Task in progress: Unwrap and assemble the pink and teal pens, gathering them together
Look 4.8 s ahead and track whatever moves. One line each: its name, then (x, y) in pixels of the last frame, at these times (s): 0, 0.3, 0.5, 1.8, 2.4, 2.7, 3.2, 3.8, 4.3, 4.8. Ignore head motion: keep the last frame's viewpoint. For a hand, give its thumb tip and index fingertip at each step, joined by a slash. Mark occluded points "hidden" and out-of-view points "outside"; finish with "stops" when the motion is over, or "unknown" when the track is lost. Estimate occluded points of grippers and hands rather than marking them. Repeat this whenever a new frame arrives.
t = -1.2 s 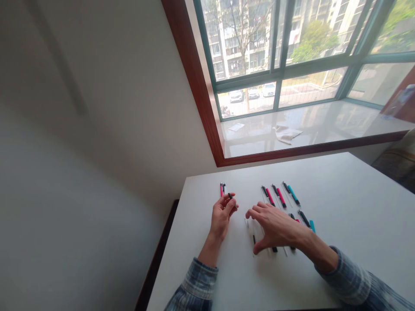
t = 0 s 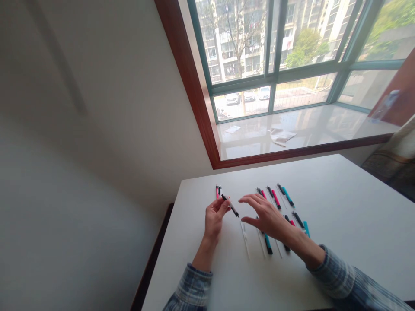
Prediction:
black pen grip section: (224, 198) (220, 196) (222, 198) (237, 208) (238, 209) (237, 208) (231, 205) (223, 202) (221, 205) (227, 211)
white pen barrel with black end: (233, 209) (226, 206) (227, 209) (232, 217) (233, 219) (233, 219) (230, 216) (225, 215) (223, 218) (217, 222)
thin pen refill: (246, 244) (246, 244) (246, 244) (246, 244) (246, 244) (246, 244) (246, 244) (241, 238) (235, 256) (247, 231)
left hand: (230, 201)/(231, 199) (225, 199)/(224, 196) (228, 200)/(227, 197) (242, 211)/(243, 208) (243, 212)/(243, 211) (242, 212)/(243, 210) (236, 208)/(236, 205) (228, 206)/(227, 202) (226, 208)/(225, 204) (232, 214)/(232, 210)
right hand: (244, 221)/(238, 205) (245, 232)/(244, 233) (246, 237)/(245, 238) (245, 207)/(244, 207) (243, 210)/(242, 209) (243, 211)/(242, 212) (246, 209)/(245, 211) (243, 245)/(243, 246) (250, 249)/(246, 258) (253, 232)/(249, 230)

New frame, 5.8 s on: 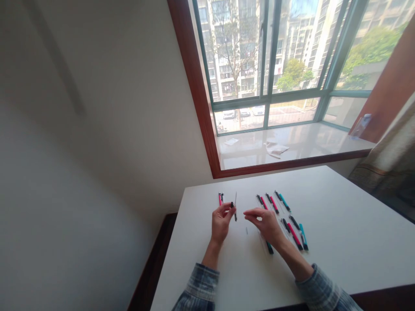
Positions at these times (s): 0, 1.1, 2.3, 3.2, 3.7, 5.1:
black pen grip section: (231, 205) (233, 207) (240, 212) (241, 212) (243, 212) (263, 200)
white pen barrel with black end: (235, 215) (226, 215) (234, 218) (235, 218) hidden (234, 213)
thin pen refill: (235, 203) (238, 204) (250, 208) (250, 211) (250, 210) (246, 206)
small pen spring: (246, 231) (247, 213) (257, 205) (252, 210) hidden hidden
left hand: (236, 208)/(235, 205) (236, 208)/(236, 206) (244, 214)/(246, 211) (246, 214)/(246, 211) (247, 215)/(247, 211) (240, 210)/(241, 208)
right hand: (245, 217)/(243, 215) (249, 214)/(248, 215) (258, 205)/(260, 201) (253, 210)/(255, 206) (249, 215)/(248, 208) (264, 202)/(261, 198)

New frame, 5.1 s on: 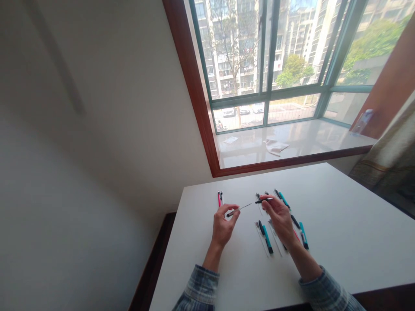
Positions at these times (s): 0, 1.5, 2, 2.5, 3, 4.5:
black pen grip section: (262, 200) (249, 210) (249, 213) stops
left hand: (238, 210)/(239, 208) (243, 213)/(244, 212) (246, 216)/(246, 215) stops
right hand: (263, 202)/(260, 198) (251, 211)/(249, 206) (250, 211)/(255, 218) (249, 212)/(251, 210) (250, 211)/(252, 218) (251, 210)/(254, 218)

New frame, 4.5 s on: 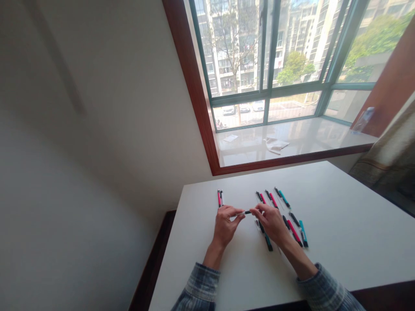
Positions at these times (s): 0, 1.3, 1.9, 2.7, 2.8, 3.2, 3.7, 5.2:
black pen grip section: (248, 212) (251, 211) (259, 202) (247, 215) (246, 216) (246, 208) (234, 205) (224, 209)
white pen barrel with black end: (239, 213) (240, 213) (243, 201) (233, 208) (232, 207) (236, 199) (228, 198) (223, 199)
left hand: (245, 215)/(246, 212) (246, 213)/(244, 209) (233, 205)/(232, 199) (224, 201)/(222, 200) (223, 201)/(222, 199) (215, 202)/(216, 201) (214, 203)/(217, 202) (217, 206)/(219, 203)
right hand: (252, 209)/(254, 217) (252, 208)/(254, 213) (259, 203)/(260, 207) (250, 218)/(245, 215) (250, 219)/(245, 214) (250, 210)/(250, 212) (236, 204)/(236, 207) (228, 213)/(224, 210)

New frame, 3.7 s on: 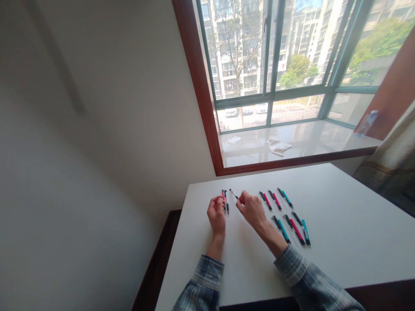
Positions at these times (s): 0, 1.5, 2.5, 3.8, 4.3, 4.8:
black pen grip section: (239, 200) (230, 204) (233, 200) stops
black pen grip section: (264, 220) (264, 220) (264, 220) (250, 208) (249, 211) (250, 214)
left hand: (220, 199)/(223, 198) (223, 202)/(225, 199) (233, 203)/(237, 199) (248, 206)/(252, 209) (247, 206)/(250, 211) (252, 209)/(253, 215)
right hand: (240, 200)/(240, 203) (233, 209)/(229, 206) (267, 221)/(259, 211) (252, 215)/(246, 200) (251, 218)/(247, 202) (252, 219)/(249, 207)

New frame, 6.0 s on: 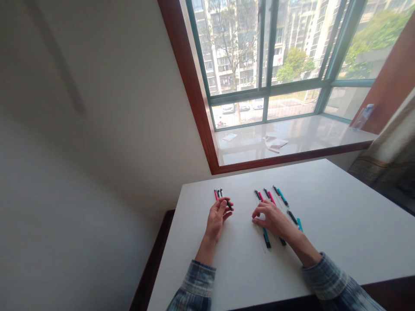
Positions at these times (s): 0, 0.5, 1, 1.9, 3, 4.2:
black pen grip section: (229, 206) (229, 203) (238, 211) (244, 209) (244, 215) (243, 217)
small metal pen tip: (253, 219) (252, 208) (251, 211) (251, 208) (251, 214) (250, 215)
left hand: (227, 200)/(229, 200) (232, 204)/(233, 202) (244, 212)/(240, 211) (241, 209)/(243, 204) (239, 213)/(251, 213) (239, 213)/(244, 219)
right hand: (254, 220)/(254, 220) (254, 209)/(252, 210) (252, 211)/(249, 208) (252, 213)/(248, 210) (250, 216)/(247, 216) (250, 218)/(246, 216)

